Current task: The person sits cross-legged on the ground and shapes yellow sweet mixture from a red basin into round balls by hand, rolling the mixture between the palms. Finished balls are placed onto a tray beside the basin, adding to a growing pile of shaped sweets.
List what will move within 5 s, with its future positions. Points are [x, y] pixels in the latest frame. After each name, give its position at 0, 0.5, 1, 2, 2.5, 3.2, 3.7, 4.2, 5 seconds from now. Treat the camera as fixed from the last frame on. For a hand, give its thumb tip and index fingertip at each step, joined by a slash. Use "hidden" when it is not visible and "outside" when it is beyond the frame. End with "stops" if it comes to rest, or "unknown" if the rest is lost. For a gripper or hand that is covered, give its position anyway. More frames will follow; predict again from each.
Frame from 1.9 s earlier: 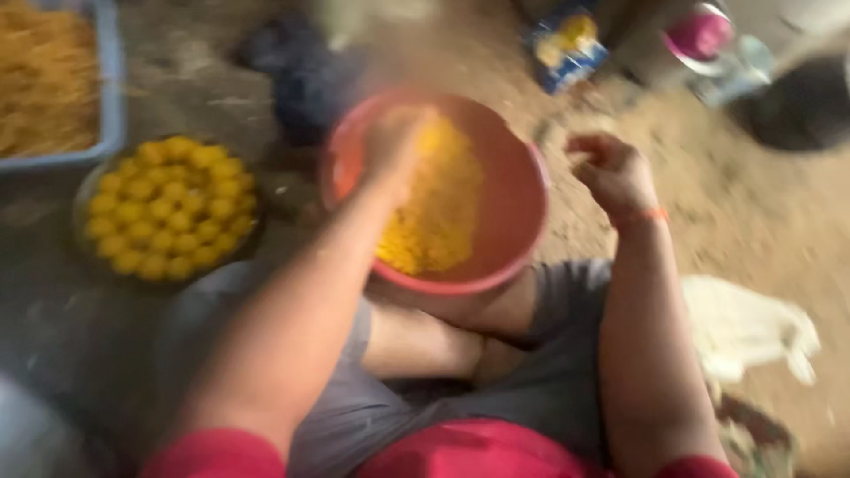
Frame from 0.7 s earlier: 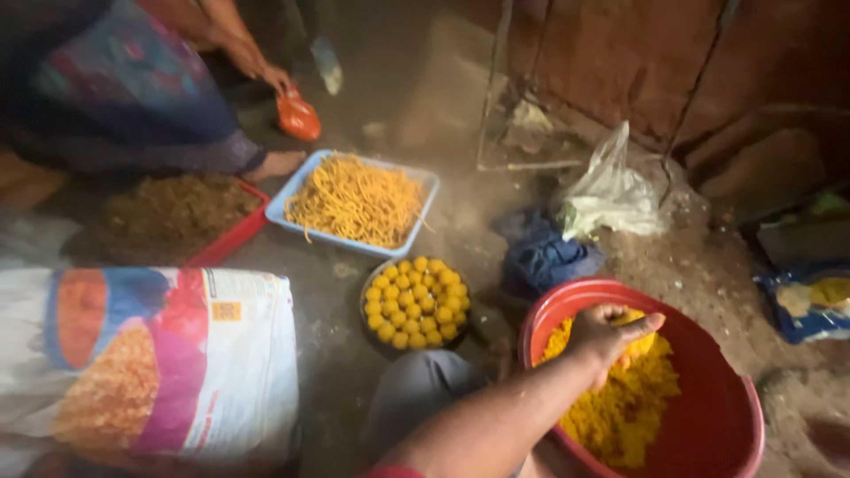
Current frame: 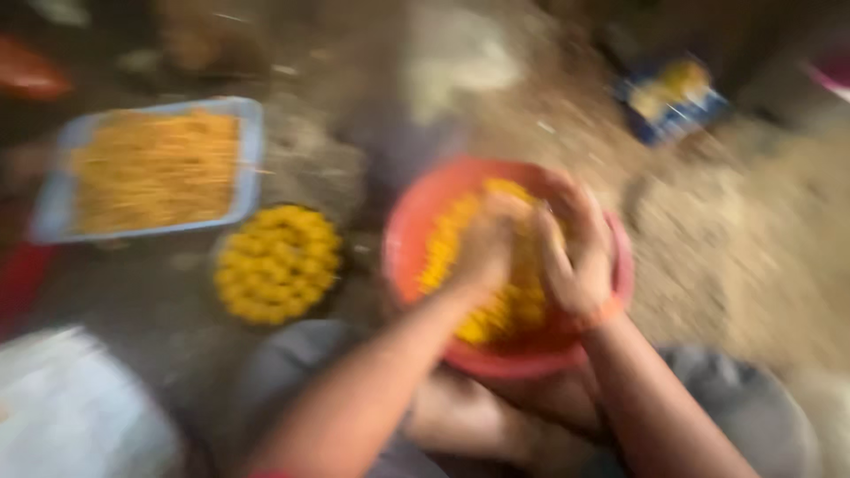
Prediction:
yellow sweet ball: [481, 221] [467, 237] [494, 244] [476, 223] [467, 212] hidden hidden [495, 241] [495, 234]
yellow sweet ball: hidden hidden hidden hidden [557, 229] [567, 232] [577, 237] [565, 227] [587, 224]
left hand: [512, 212]/[524, 213] [448, 183]/[474, 201] [488, 203]/[485, 234] [489, 187]/[479, 228] [465, 187]/[469, 185] [517, 222]/[520, 239] [503, 210]/[508, 234] [489, 207]/[501, 216] [491, 211]/[497, 206]
right hand: [540, 220]/[549, 183] [504, 253]/[518, 220] [512, 256]/[508, 247] [528, 236]/[543, 245] [549, 252]/[549, 207] [587, 218]/[573, 227] [544, 234]/[560, 230] [574, 233]/[570, 218] [606, 208]/[591, 209]

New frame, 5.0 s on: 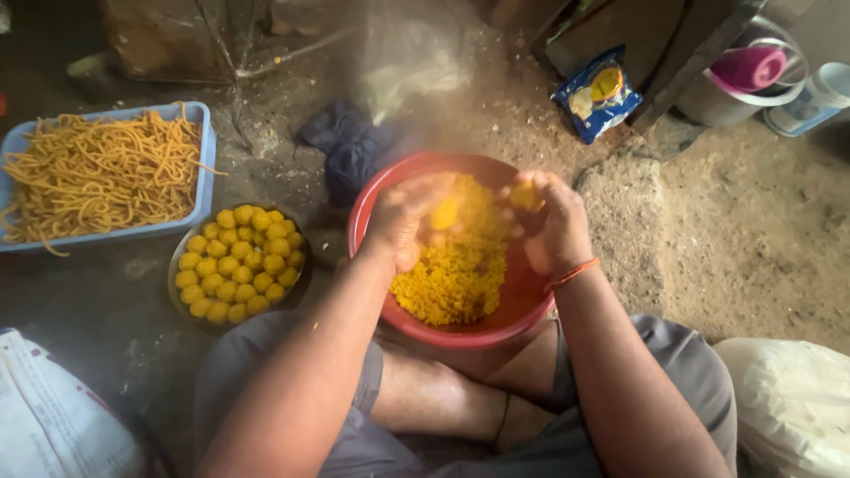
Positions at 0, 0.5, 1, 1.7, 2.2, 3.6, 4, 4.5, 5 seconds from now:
yellow sweet ball: [444, 211] [424, 212] [433, 228] [412, 222] hidden hidden [438, 210] [438, 212] [334, 219]
yellow sweet ball: [525, 197] [505, 198] [512, 202] [522, 208] hidden hidden [529, 201] [505, 205] hidden
left hand: [438, 189]/[445, 186] [418, 190]/[435, 190] [415, 188]/[450, 200] [419, 168]/[415, 198] [432, 175]/[420, 210] [451, 188]/[439, 210] [436, 190]/[439, 187] [433, 189]/[442, 190] [474, 215]/[485, 226]
right hand: [540, 181]/[528, 183] [510, 202]/[507, 189] [462, 239]/[454, 240] [500, 208]/[510, 199] [549, 169]/[535, 203] [519, 182]/[514, 211] [538, 179]/[521, 191] [522, 196]/[517, 189] [494, 200]/[495, 209]

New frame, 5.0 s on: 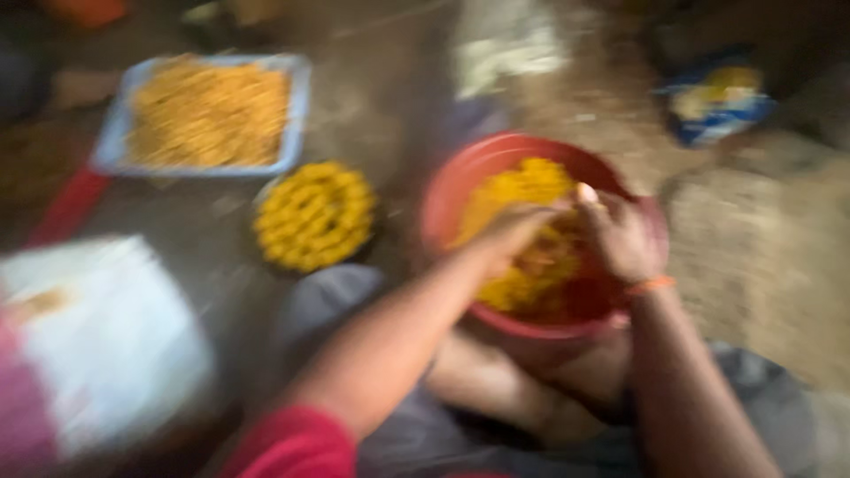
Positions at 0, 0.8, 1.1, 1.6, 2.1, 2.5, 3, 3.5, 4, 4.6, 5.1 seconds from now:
yellow sweet ball: [413, 191] [287, 180] stops
yellow sweet ball: hidden hidden hidden hidden hidden hidden hidden hidden hidden [582, 207] [536, 214]
left hand: [559, 208]/[567, 221] [301, 169]/[288, 159] [299, 150]/[285, 160] [287, 186]/[273, 159] [315, 164]/[299, 161] [566, 194]/[572, 178] [470, 171]/[462, 166] [464, 169]/[467, 165] [467, 175]/[472, 170] [499, 160]/[491, 146] [511, 187]/[501, 167]
right hand: [585, 196]/[580, 206] [553, 219]/[564, 212] [544, 227]/[559, 217] [540, 232]/[552, 216] [564, 222]/[571, 202] [533, 240]/[527, 236] [464, 226]/[463, 220] [536, 280]/[541, 248] [488, 306]/[503, 311] [559, 215]/[560, 201] [531, 240]/[565, 180]

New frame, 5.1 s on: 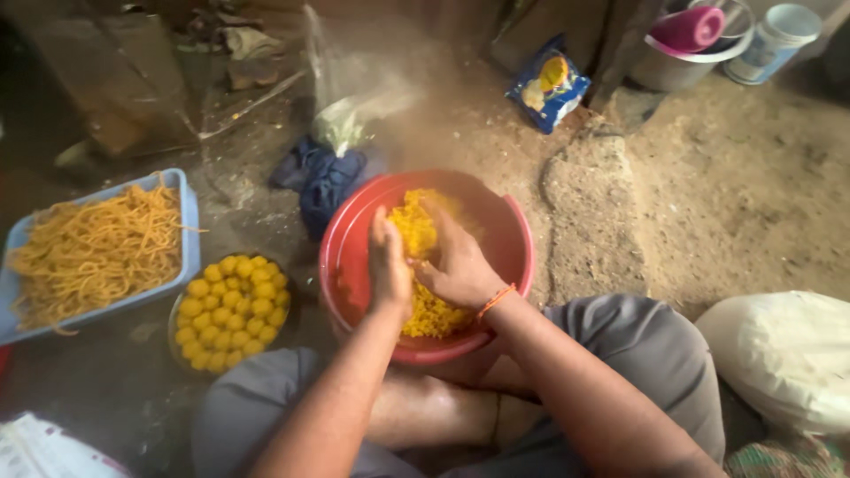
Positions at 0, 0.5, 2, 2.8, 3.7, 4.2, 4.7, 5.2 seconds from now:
yellow sweet ball: [418, 239] hidden [441, 255] hidden hidden [440, 238] [433, 251] hidden
left hand: [387, 223]/[379, 206] [449, 251]/[452, 257] [413, 262]/[391, 204] [440, 246]/[434, 210] [427, 250]/[396, 209] [409, 232]/[377, 202] [422, 243]/[393, 208] [396, 239]/[434, 240]
right hand: [419, 264]/[427, 202] [462, 230]/[433, 239] [442, 227]/[429, 225] [456, 231]/[429, 240] [428, 242]/[422, 252] [456, 222]/[435, 222] [442, 224]/[425, 245] [409, 266]/[408, 230]

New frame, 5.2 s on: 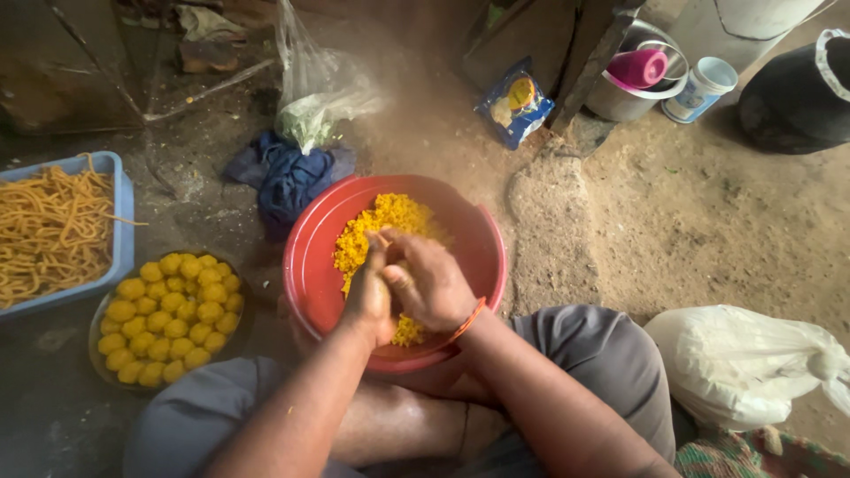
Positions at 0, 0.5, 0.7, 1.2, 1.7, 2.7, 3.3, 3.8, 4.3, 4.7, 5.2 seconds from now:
yellow sweet ball: hidden hidden hidden hidden [393, 253] hidden [372, 262] [366, 275] [354, 250] stops
left hand: [369, 243]/[406, 245] [398, 239]/[392, 221] [372, 223]/[385, 234] [383, 231]/[390, 268] [381, 239]/[381, 223] [355, 210]/[357, 248] [376, 229]/[381, 232] [355, 211]/[364, 256] [351, 216]/[357, 224] [378, 224]/[368, 261] [346, 206]/[360, 228]
right hand: [389, 269]/[390, 233] [426, 223]/[437, 196] [408, 231]/[418, 215] [389, 291]/[393, 280] [425, 249]/[414, 218] [409, 250]/[420, 249] [450, 214]/[438, 225] [435, 224]/[433, 242] [417, 269]/[412, 260] [441, 217]/[437, 244] [459, 202]/[452, 213]

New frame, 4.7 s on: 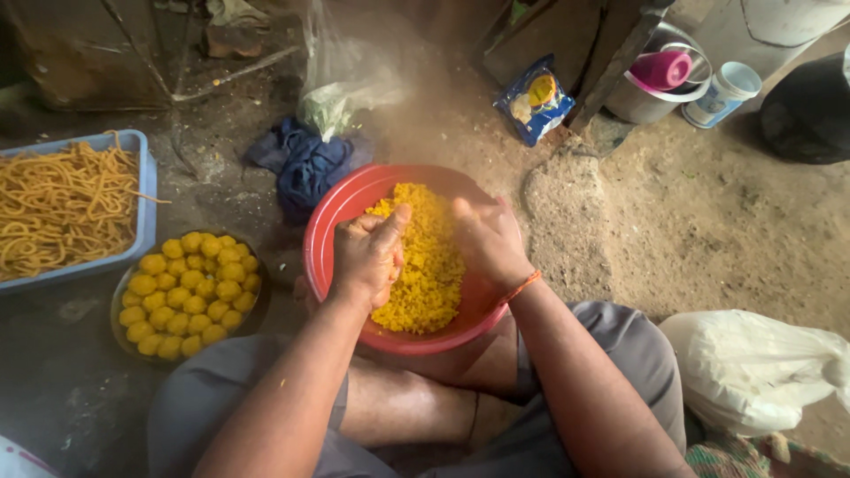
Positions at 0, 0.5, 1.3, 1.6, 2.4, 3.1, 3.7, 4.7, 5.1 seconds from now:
yellow sweet ball: [375, 236] [377, 236] [381, 242] [382, 244] [396, 238] [397, 236] [403, 232] [213, 236] [212, 300]
yellow sweet ball: hidden hidden hidden [454, 223] [456, 218] [462, 218] [448, 220] [201, 208] hidden
left hand: [401, 211]/[389, 247] [371, 191]/[383, 214] [385, 203]/[383, 241] [379, 206]/[390, 228] [397, 219]/[406, 217] [391, 220]/[399, 216] [395, 216]/[397, 214] [197, 204]/[204, 196] [219, 308]/[209, 283]
right hand: [462, 208]/[455, 235] [481, 193]/[474, 204] [477, 195]/[467, 206] [471, 207]/[458, 208] [475, 207]/[466, 195] [483, 202]/[472, 198] [469, 207]/[463, 201] [452, 217]/[453, 219] [435, 240]/[437, 234]

